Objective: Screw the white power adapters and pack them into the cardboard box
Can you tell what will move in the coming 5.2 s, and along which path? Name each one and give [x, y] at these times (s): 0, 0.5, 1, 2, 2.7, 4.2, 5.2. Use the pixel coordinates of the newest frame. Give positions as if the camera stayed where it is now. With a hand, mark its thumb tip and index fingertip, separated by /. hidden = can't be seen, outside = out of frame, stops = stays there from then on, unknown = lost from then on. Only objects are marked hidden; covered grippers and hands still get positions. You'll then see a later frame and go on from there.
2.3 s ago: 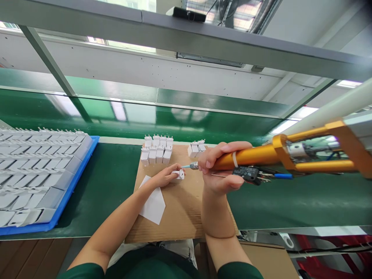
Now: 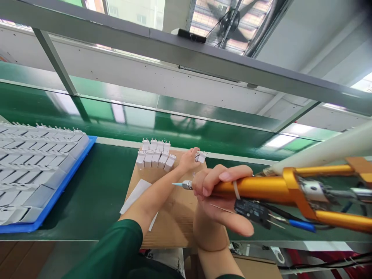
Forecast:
orange dispensing tool with blue tip: [270, 188] [268, 189] [265, 186] [257, 177] [253, 171] [247, 164] [248, 165]
white power adapter: hidden hidden [178, 187] [174, 186] [165, 171] [162, 166] [162, 166]
white power adapter: [201, 157] [196, 171] [191, 188] stops
right hand: [274, 252]/[224, 184] [250, 238]/[226, 180] [258, 245]/[223, 178] [242, 217]/[222, 171] [235, 203]/[221, 166] [225, 185]/[218, 159] [229, 192]/[218, 162]

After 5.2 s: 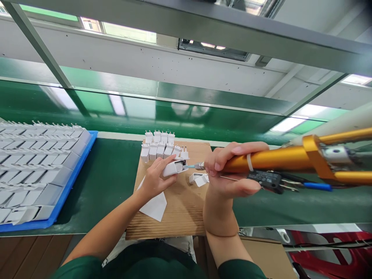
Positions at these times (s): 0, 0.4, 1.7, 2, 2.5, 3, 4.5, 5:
orange dispensing tool with blue tip: [283, 160] [293, 170] [295, 171] [294, 170] stops
white power adapter: [174, 167] [181, 175] [184, 177] stops
left hand: [174, 173]/[176, 156] [189, 182]/[183, 165] [197, 182]/[191, 160] [197, 182]/[192, 160] [196, 182]/[191, 160] [195, 181]/[188, 160] [185, 177]/[189, 168] [180, 177]/[188, 162]
right hand: [256, 192]/[238, 155] [268, 213]/[242, 161] [263, 207]/[243, 163] [264, 208]/[242, 162] [265, 208]/[241, 165] [264, 204]/[243, 162] [268, 212]/[243, 160] [267, 211]/[243, 160]

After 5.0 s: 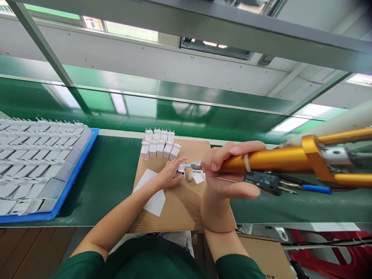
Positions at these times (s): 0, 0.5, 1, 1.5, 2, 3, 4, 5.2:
white power adapter: [180, 170] [178, 172] [180, 172] [181, 173] [181, 173] [178, 167] [156, 157] [156, 157]
white power adapter: [198, 177] [198, 177] [198, 177] [198, 177] [198, 177] [198, 177] [194, 178] [182, 165]
left hand: [179, 174]/[188, 160] [183, 179]/[184, 170] [180, 172]/[184, 174] [179, 171]/[186, 173] [181, 170]/[186, 171] [174, 173]/[179, 168] [191, 177]/[191, 174] [181, 174]/[180, 161]
right hand: [257, 201]/[236, 154] [253, 198]/[236, 153] [251, 193]/[234, 154] [245, 191]/[232, 154] [247, 190]/[234, 152] [252, 186]/[234, 152] [248, 196]/[236, 153] [245, 193]/[234, 154]

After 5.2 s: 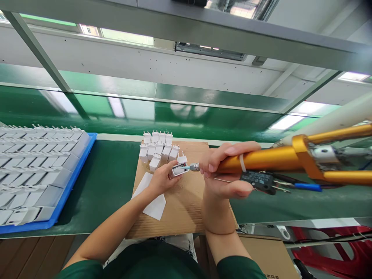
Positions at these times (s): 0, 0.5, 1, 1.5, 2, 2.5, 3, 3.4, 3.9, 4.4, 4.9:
orange dispensing tool with blue tip: [276, 158] [269, 152] [268, 151] [269, 150] [272, 154] [249, 155] [232, 161] [236, 163] [246, 159] stops
white power adapter: [180, 167] [170, 165] [168, 164] [170, 164] [177, 155] [167, 154] [161, 152] [161, 152] [161, 156] stops
right hand: [243, 194]/[230, 155] [236, 179]/[230, 148] [233, 175]/[227, 148] [231, 176]/[228, 148] [260, 191]/[232, 150] [250, 158]/[232, 154] [232, 170]/[238, 165] [241, 169]/[239, 162] [246, 179]/[236, 156] [253, 180]/[233, 154] [254, 184]/[234, 153]

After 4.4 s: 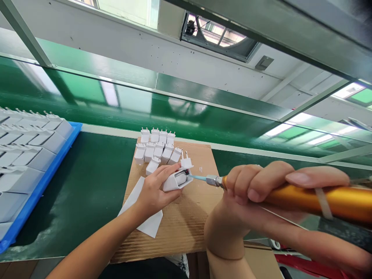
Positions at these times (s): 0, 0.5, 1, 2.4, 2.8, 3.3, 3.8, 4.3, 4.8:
orange dispensing tool with blue tip: [343, 204] [341, 202] [362, 215] hidden hidden hidden hidden hidden hidden
white power adapter: [178, 179] [178, 178] [186, 180] [193, 181] [193, 180] [192, 180] [191, 180] [176, 181] [171, 179]
left hand: [179, 186]/[181, 165] [179, 185]/[181, 166] [193, 191]/[190, 172] [201, 192]/[194, 170] [200, 191]/[195, 171] [199, 190]/[194, 171] [198, 190]/[192, 171] [180, 191]/[180, 173] [173, 186]/[177, 170]

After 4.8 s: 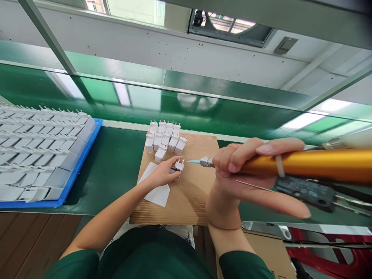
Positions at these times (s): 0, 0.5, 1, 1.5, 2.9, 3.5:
orange dispensing tool with blue tip: [325, 166] [331, 165] [332, 166] [333, 165] [317, 155] [321, 155]
white power adapter: [177, 167] [177, 168] [174, 173] [175, 175] [176, 175] [170, 160]
left hand: [179, 172]/[183, 159] [177, 173]/[185, 161] [178, 179]/[184, 168] [180, 181]/[184, 172] [178, 171]/[176, 172] [171, 168]/[170, 161]
right hand: [366, 256]/[267, 156] [286, 225]/[265, 153] [293, 222]/[263, 152] [287, 210]/[263, 153] [284, 194]/[259, 146] [283, 191]/[259, 147]

